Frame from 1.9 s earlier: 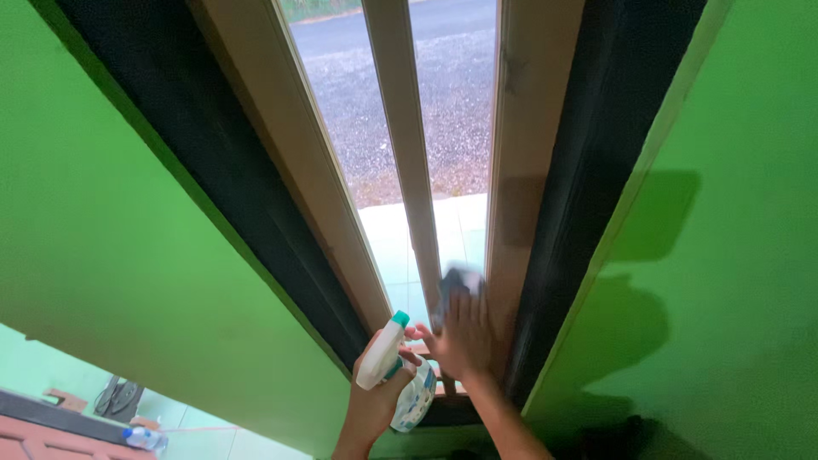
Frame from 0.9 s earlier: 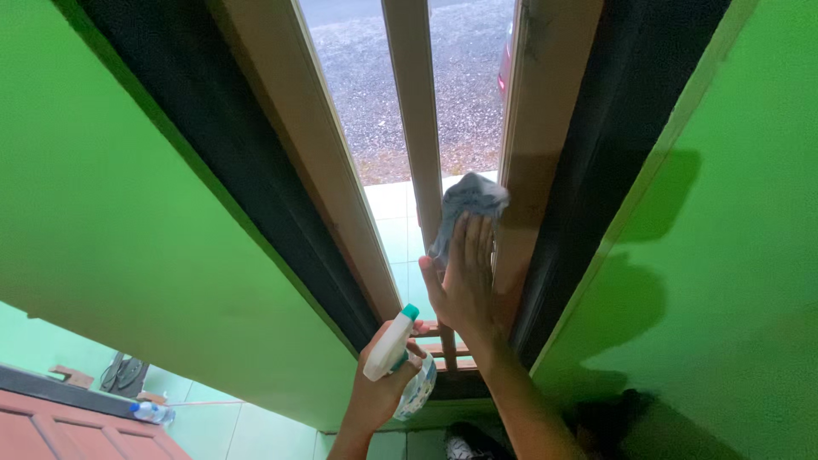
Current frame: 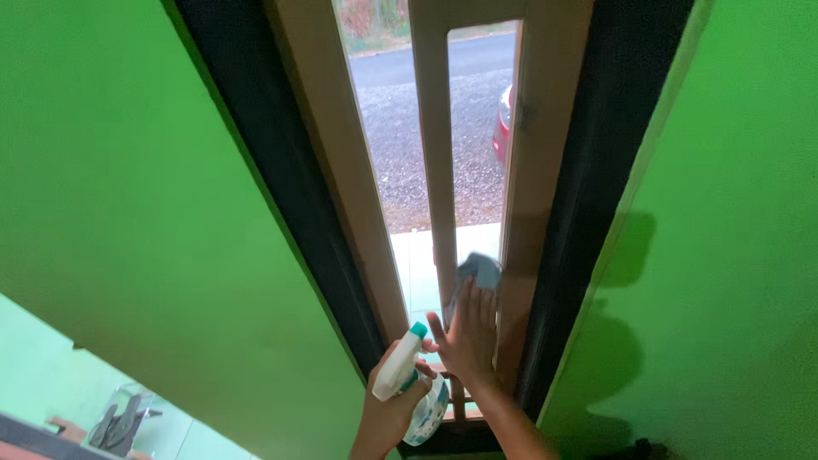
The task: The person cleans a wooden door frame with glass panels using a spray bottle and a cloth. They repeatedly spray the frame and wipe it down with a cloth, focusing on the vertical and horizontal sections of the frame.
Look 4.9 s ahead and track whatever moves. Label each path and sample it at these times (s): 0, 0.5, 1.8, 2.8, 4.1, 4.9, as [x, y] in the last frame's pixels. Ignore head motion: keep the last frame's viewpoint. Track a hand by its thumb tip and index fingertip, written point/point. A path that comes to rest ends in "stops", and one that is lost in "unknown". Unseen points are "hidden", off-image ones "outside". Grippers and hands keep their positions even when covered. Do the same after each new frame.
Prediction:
white spray bottle with teal nozzle: [413, 385] [409, 386] [402, 382] [411, 394] [424, 404] [416, 373]
gray cleaning cloth: [476, 275] [471, 243] [477, 276] [474, 263] [478, 327] [480, 259]
left hand: [433, 385]/[431, 346] [425, 383]/[424, 345] [420, 378]/[415, 342] [427, 391]/[421, 354] [434, 403]/[430, 366] [435, 373]/[430, 333]
right hand: [428, 312]/[471, 271] [432, 277]/[463, 235] [435, 301]/[465, 266] [464, 306]/[477, 275] [460, 346]/[472, 321] [462, 297]/[475, 264]

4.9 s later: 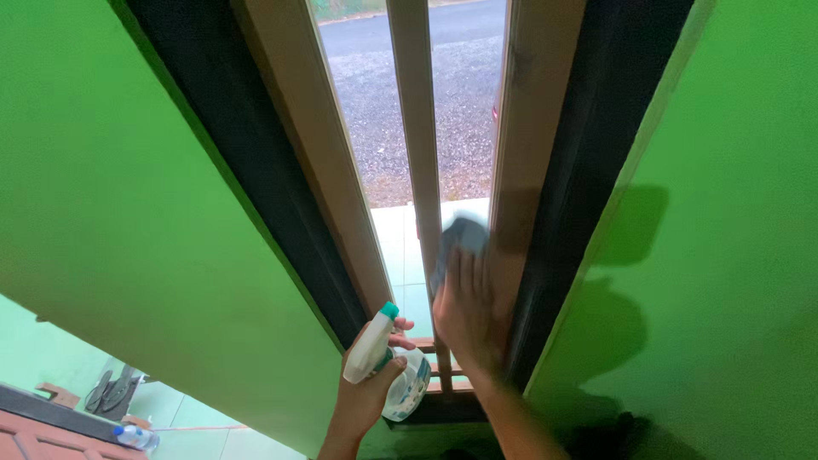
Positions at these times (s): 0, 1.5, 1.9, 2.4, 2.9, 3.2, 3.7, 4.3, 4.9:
white spray bottle with teal nozzle: [389, 364] [383, 342] [377, 344] [379, 341] [386, 342] [393, 336] [400, 346] [404, 362] [397, 355]
gray cleaning cloth: [461, 243] [465, 191] [477, 82] [464, 74] [458, 187] [464, 264] [457, 280] [455, 313] [462, 259]
left hand: [409, 364]/[404, 322] [399, 341]/[397, 300] [394, 343]/[392, 307] [395, 342]/[392, 302] [403, 342]/[399, 301] [408, 340]/[405, 301] [416, 346]/[413, 312] [416, 367]/[421, 333] [413, 362]/[413, 324]
right hand: [443, 283]/[457, 249] [434, 236]/[458, 186] [446, 172]/[471, 118] [442, 165]/[459, 113] [440, 248]/[454, 202] [442, 297]/[458, 257] [443, 312]/[456, 282] [431, 330]/[452, 307] [426, 289]/[457, 264]

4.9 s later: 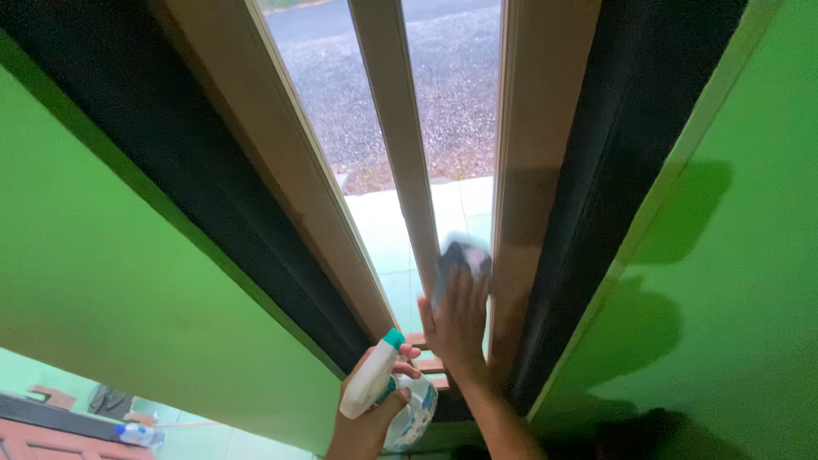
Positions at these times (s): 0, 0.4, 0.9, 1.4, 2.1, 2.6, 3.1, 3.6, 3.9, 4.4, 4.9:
white spray bottle with teal nozzle: [390, 391] [378, 391] [351, 395] [348, 388] [350, 398] [371, 392] [371, 394] [370, 404] [385, 408] [394, 415] [396, 419]
gray cleaning cloth: [461, 263] [459, 194] [457, 188] [451, 175] [442, 21] [453, 7] [452, 51] [466, 283] [466, 257] [458, 231] [466, 247]
left hand: [409, 399]/[407, 350] [401, 394]/[394, 342] [377, 397]/[370, 337] [373, 389]/[371, 340] [376, 398]/[374, 347] [396, 397]/[393, 341] [396, 403]/[389, 343] [394, 403]/[388, 347] [407, 410]/[401, 356] [413, 421]/[411, 370] [418, 421]/[412, 372]
right hand: [422, 300]/[456, 268] [429, 259]/[450, 222] [417, 248]/[450, 204] [407, 235]/[444, 182] [381, 163]/[439, 82] [384, 164]/[455, 73] [389, 183]/[453, 111] [438, 316]/[460, 283] [456, 303]/[462, 265] [463, 289]/[461, 256] [447, 313]/[462, 271]

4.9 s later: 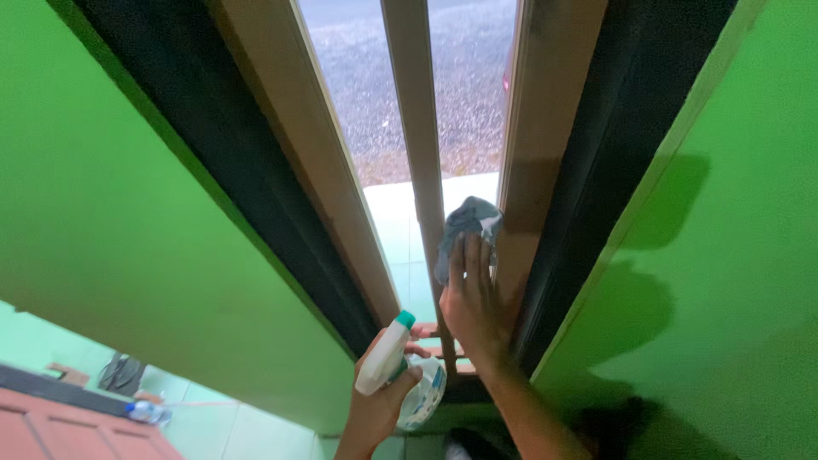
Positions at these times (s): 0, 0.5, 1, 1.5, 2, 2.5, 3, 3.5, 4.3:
white spray bottle with teal nozzle: [403, 371] [395, 366] [392, 372] [392, 371] [397, 370] [384, 368] [369, 356] [371, 360] [379, 352]
gray cleaning cloth: [469, 229] [464, 251] [463, 314] [463, 335] [460, 226] [459, 163] [460, 147] [448, 131] outside
left hand: [421, 373]/[418, 331] [416, 365]/[409, 323] [408, 372]/[405, 332] [405, 370]/[401, 331] [411, 377]/[410, 330] [404, 366]/[400, 326] [386, 359]/[383, 312] [394, 359]/[390, 311] [402, 358]/[397, 310]
right hand: [449, 288]/[464, 249] [455, 298]/[461, 263] [453, 337]/[457, 308] [458, 349]/[458, 325] [441, 280]/[457, 245] [441, 240]/[454, 202] [435, 209]/[457, 162] [433, 207]/[446, 149] [443, 115]/[449, 39]

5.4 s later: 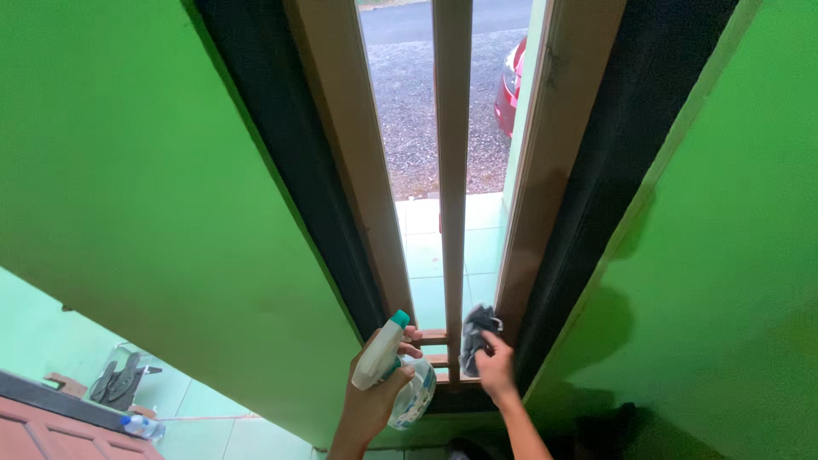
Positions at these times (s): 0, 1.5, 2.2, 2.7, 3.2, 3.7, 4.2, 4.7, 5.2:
white spray bottle with teal nozzle: [397, 368] [354, 352] [367, 382] [366, 392] [361, 370] [365, 354] [403, 335] [418, 330] [415, 333]
gray cleaning cloth: [479, 335] [409, 206] [419, 236] [425, 327] [500, 249] [489, 211] [486, 164] [506, 108] [490, 256]
left hand: [416, 370]/[414, 331] [369, 356]/[365, 317] [383, 384]/[378, 342] [383, 391]/[380, 349] [377, 373]/[374, 326] [384, 356]/[382, 317] [421, 340]/[419, 301] [435, 336]/[434, 296] [433, 335]/[427, 298]
right hand: [479, 349]/[477, 324] [405, 249]/[408, 223] [416, 278]/[417, 250] [431, 331]/[426, 319] [536, 251]/[510, 234] [462, 235]/[475, 219] [467, 207]/[469, 184] [480, 179]/[491, 139] [474, 275]/[480, 248]

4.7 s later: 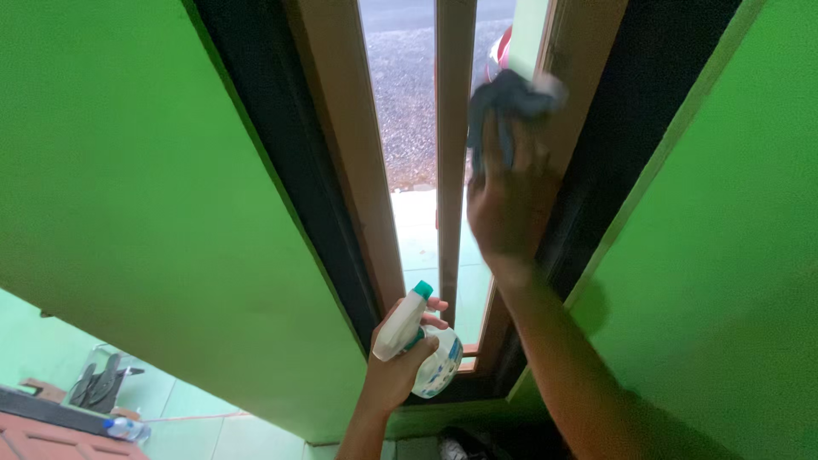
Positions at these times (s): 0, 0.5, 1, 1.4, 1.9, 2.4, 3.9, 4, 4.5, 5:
white spray bottle with teal nozzle: [419, 340] [415, 341] [427, 342] [441, 351] [414, 376] [281, 409] outside outside outside [379, 452]
gray cleaning cloth: [511, 107] [488, 258] [476, 310] [472, 304] [471, 351] [357, 339] [203, 432] [203, 428] [327, 404] [432, 369]
left hand: [437, 347]/[436, 304] [433, 343]/[426, 305] [440, 345]/[440, 312] [454, 358]/[456, 324] [428, 375]/[426, 339] [296, 406]/[291, 358] outside outside outside [388, 446]/[400, 416]
right hand: [482, 181]/[495, 140] [471, 277]/[478, 250] [466, 318]/[468, 300] [464, 319]/[463, 298] [485, 343]/[465, 335] [373, 349]/[369, 315] [219, 439]/[214, 419] [221, 439]/[211, 414] [350, 437]/[353, 406] [479, 426]/[466, 401]

